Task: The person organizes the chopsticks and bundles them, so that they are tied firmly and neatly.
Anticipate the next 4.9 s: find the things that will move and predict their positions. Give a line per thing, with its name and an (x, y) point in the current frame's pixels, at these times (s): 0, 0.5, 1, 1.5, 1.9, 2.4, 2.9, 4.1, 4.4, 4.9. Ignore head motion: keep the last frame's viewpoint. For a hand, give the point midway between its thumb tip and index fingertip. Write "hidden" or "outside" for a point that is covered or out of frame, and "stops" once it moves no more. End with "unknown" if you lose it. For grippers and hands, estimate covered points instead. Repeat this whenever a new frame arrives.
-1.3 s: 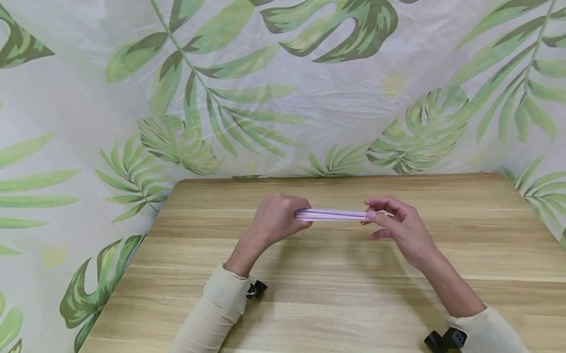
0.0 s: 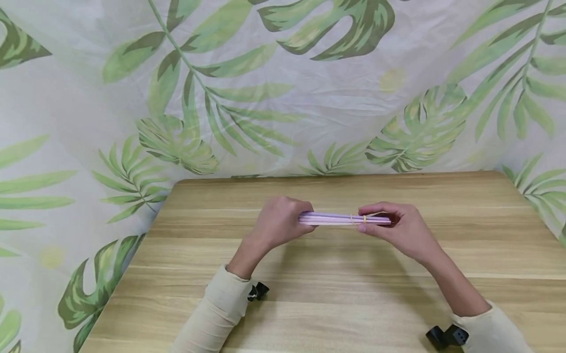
left hand: (300, 221) (299, 220) (306, 224) (303, 221) (308, 226) (311, 226) (314, 228) (309, 226) (310, 227) (314, 230)
right hand: (348, 220) (352, 220) (342, 224) (349, 219) (342, 225) (349, 222) (347, 228) (352, 226) (351, 227) (343, 231)

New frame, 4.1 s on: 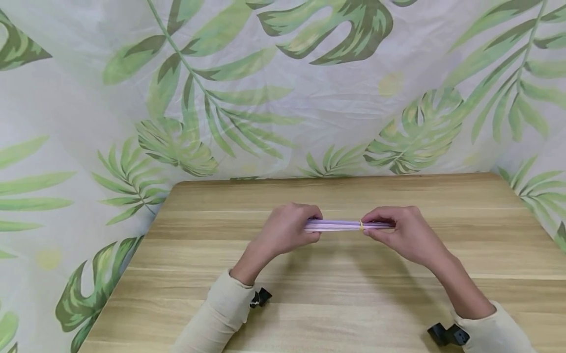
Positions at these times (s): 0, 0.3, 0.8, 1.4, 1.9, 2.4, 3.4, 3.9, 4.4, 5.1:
yellow rubber band: (362, 226) (361, 226) (361, 231) (359, 228) (355, 231) (353, 230) (343, 224) (343, 225) (345, 224) (333, 229)
left hand: (308, 228) (309, 228) (313, 231) (310, 230) (313, 231) (313, 230) (308, 226) (306, 226) (301, 225) (291, 225)
right hand: (351, 228) (350, 229) (342, 232) (346, 231) (342, 233) (340, 232) (352, 226) (354, 226) (354, 226) (351, 231)

